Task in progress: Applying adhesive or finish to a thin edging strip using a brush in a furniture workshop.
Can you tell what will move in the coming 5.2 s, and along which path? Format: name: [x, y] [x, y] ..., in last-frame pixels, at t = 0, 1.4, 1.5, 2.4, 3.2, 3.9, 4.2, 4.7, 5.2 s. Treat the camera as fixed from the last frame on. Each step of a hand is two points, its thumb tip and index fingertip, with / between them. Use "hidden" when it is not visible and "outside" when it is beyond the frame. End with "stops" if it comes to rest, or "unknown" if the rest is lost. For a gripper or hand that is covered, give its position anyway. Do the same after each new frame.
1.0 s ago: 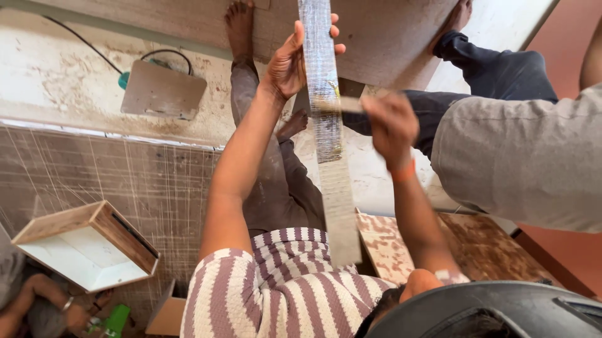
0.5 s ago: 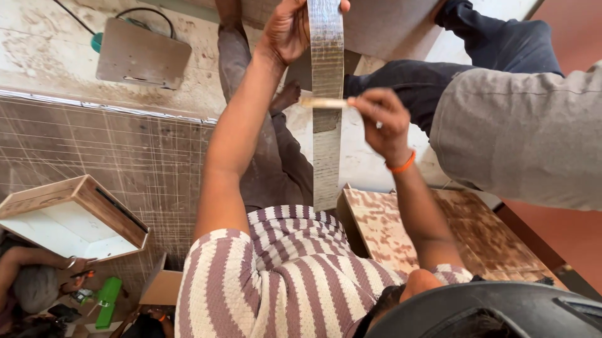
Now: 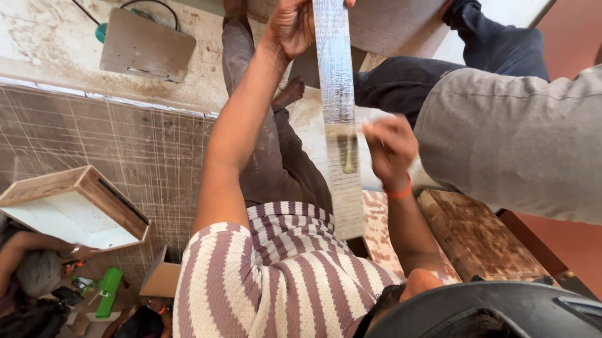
thin laminate edging strip: [338, 108] [328, 101] [328, 98] [328, 110] [313, 107] [315, 127] [315, 116] [310, 113] [310, 115]
flat wooden glue brush: [351, 130] [376, 155] [378, 139] [327, 165] [320, 127] [319, 234] [316, 154] [295, 191] [321, 177]
left hand: outside [305, 55]/[345, 40] [304, 55]/[345, 40] [304, 54]/[337, 39] [292, 56]/[326, 45] [287, 57]/[324, 47] [291, 58]/[325, 49] [288, 55]/[322, 47] [288, 50]/[321, 43]
right hand: [361, 136]/[359, 131] [364, 176]/[360, 170] [373, 149]/[371, 140] [345, 164]/[342, 161] [348, 142]/[345, 133] [341, 222]/[334, 220] [346, 162]/[343, 156] [326, 186]/[309, 184] [342, 195]/[335, 183]

